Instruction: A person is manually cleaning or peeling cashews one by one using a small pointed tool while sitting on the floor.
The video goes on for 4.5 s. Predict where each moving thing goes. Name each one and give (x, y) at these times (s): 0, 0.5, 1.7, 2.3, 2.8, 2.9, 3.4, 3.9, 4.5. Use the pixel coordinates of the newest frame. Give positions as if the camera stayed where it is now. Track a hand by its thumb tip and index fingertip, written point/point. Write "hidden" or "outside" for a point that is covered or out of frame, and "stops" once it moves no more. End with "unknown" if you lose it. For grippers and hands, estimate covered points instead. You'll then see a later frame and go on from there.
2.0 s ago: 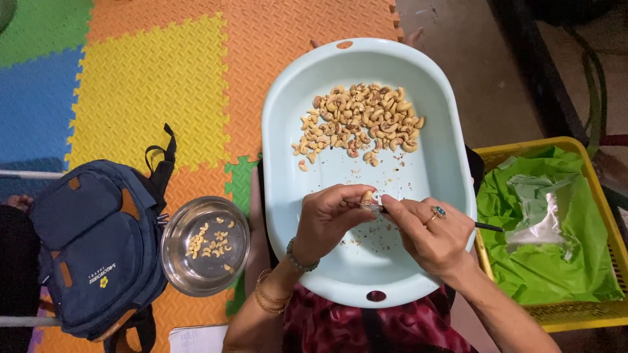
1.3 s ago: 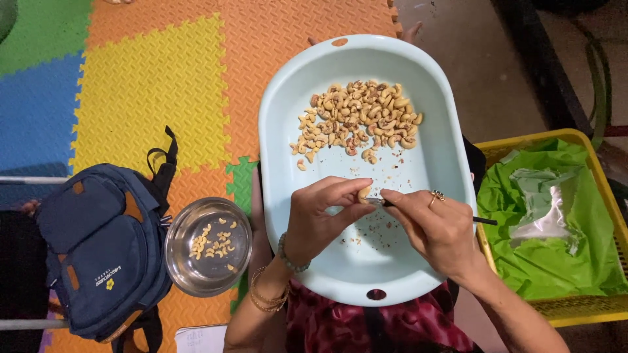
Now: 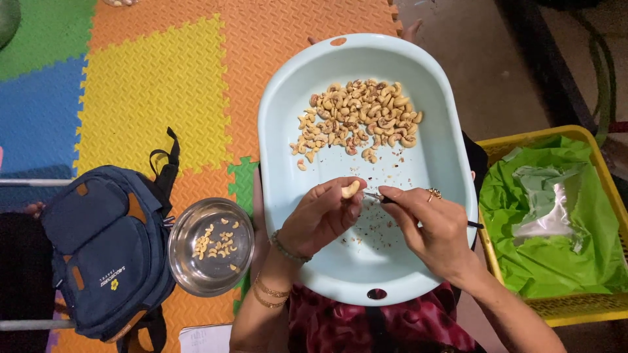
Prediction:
small black-handled knife: (383, 199) (379, 199) (379, 199) (379, 199) (377, 201) (380, 197) (391, 192) (392, 193) (403, 190)
pale cashew nut: (350, 189) (360, 190) (357, 190) (362, 185) (361, 188) (363, 198) (353, 187) (363, 194) (366, 192)
left hand: (339, 189)/(361, 182) (361, 206)/(365, 182) (356, 200)/(362, 180) (355, 193)/(360, 179) (352, 197)/(359, 184) (358, 202)/(364, 190) (348, 196)/(355, 179) (364, 207)/(367, 185) (358, 202)/(366, 188)
right hand: (384, 202)/(380, 191) (384, 203)/(379, 192) (388, 204)/(380, 194) (390, 201)/(382, 194) (387, 199)/(377, 192) (391, 194)/(381, 190) (398, 198)/(391, 188) (376, 197)/(377, 178) (381, 193)/(375, 180)

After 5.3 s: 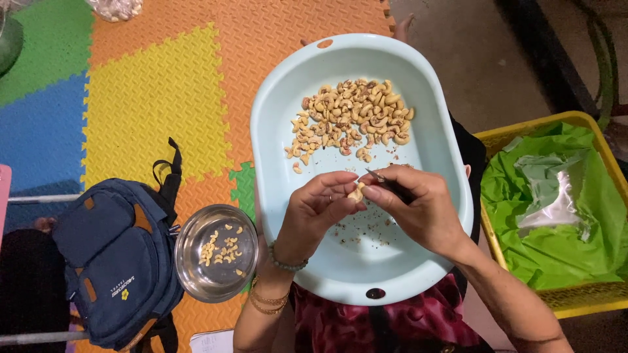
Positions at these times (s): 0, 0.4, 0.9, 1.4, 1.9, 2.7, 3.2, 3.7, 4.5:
small black-handled knife: (392, 185) (392, 188) (368, 199) (366, 198) (365, 200) (374, 199) (372, 202) stops
pale cashew nut: (356, 193) (352, 194) (343, 188) (345, 185) (345, 189) (344, 195) stops
left hand: (353, 202)/(358, 178) (348, 208)/(351, 183) (340, 204)/(342, 176) (341, 203)/(343, 176) (342, 207)/(348, 181) (344, 211)/(350, 185) (352, 211)/(354, 184) (353, 216)/(354, 189) (351, 217)/(349, 191)
right hand: (363, 188)/(358, 183) (366, 193)/(364, 183) (375, 202)/(363, 195) stops

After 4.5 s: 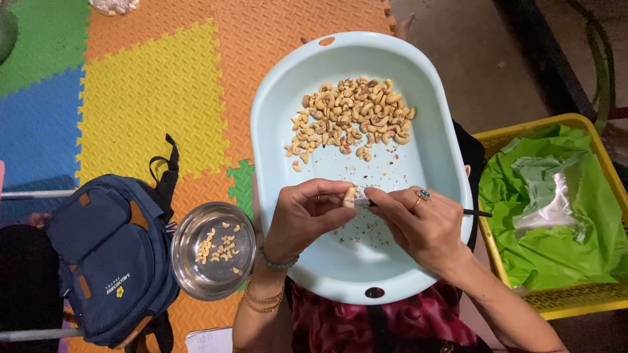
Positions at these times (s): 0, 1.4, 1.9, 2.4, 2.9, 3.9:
small black-handled knife: (370, 203) (378, 203) (371, 208) (372, 206) (384, 189) (389, 195)
pale cashew nut: (349, 197) (226, 192) hidden hidden hidden hidden
cashew nut with brown skin patches: (296, 166) (296, 166) (296, 166) (311, 164) (325, 163) (353, 199)
left hand: (352, 217)/(350, 191) (234, 198)/(223, 188) (239, 236)/(226, 232) (294, 172)/(295, 175) (322, 171)/(327, 163) (354, 215)/(358, 189)
right hand: (380, 203)/(370, 196) (382, 205)/(380, 204) (378, 215)/(376, 211) (380, 215)/(376, 208) (387, 196)/(381, 189) (367, 200)/(367, 192)

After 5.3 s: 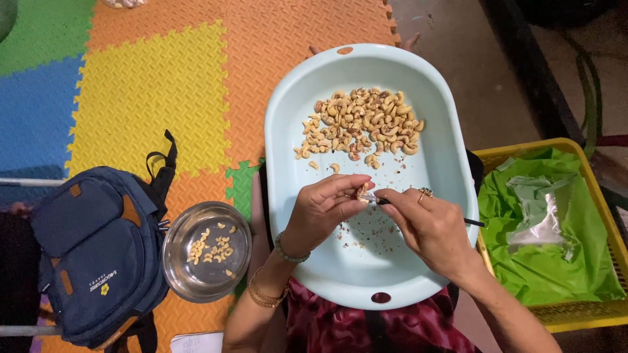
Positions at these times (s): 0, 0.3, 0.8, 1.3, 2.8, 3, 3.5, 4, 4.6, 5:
left hand: (363, 206)/(367, 178) (363, 209)/(366, 182) (364, 208)/(365, 181) (362, 209)/(362, 182) (362, 215)/(360, 190) stops

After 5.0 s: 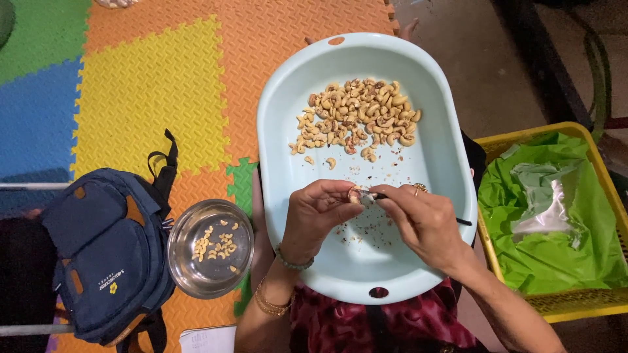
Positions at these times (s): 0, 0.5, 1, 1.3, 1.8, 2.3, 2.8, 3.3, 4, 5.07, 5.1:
small black-handled knife: (377, 196) (372, 202) (370, 202) (368, 198) (371, 199) (369, 204) (367, 201) (367, 198) (371, 196) (365, 191) (365, 191)
left hand: (360, 211)/(355, 187) (360, 211)/(355, 190) (358, 211)/(351, 192) (358, 210)/(350, 195) (349, 209)/(346, 194) (353, 210)/(349, 193) (352, 207)/(346, 194) (353, 206)/(347, 192) (352, 209)/(348, 191) (347, 198)/(346, 183) (347, 198)/(346, 183)
right hand: (385, 202)/(377, 197) (377, 206)/(374, 200) (377, 205)/(371, 201) (375, 203)/(371, 197) (380, 204)/(371, 202) (371, 208)/(364, 202) (373, 204)/(368, 196) (377, 205)/(369, 193) (380, 200)/(370, 199) (372, 195)/(363, 191) (372, 195)/(363, 190)

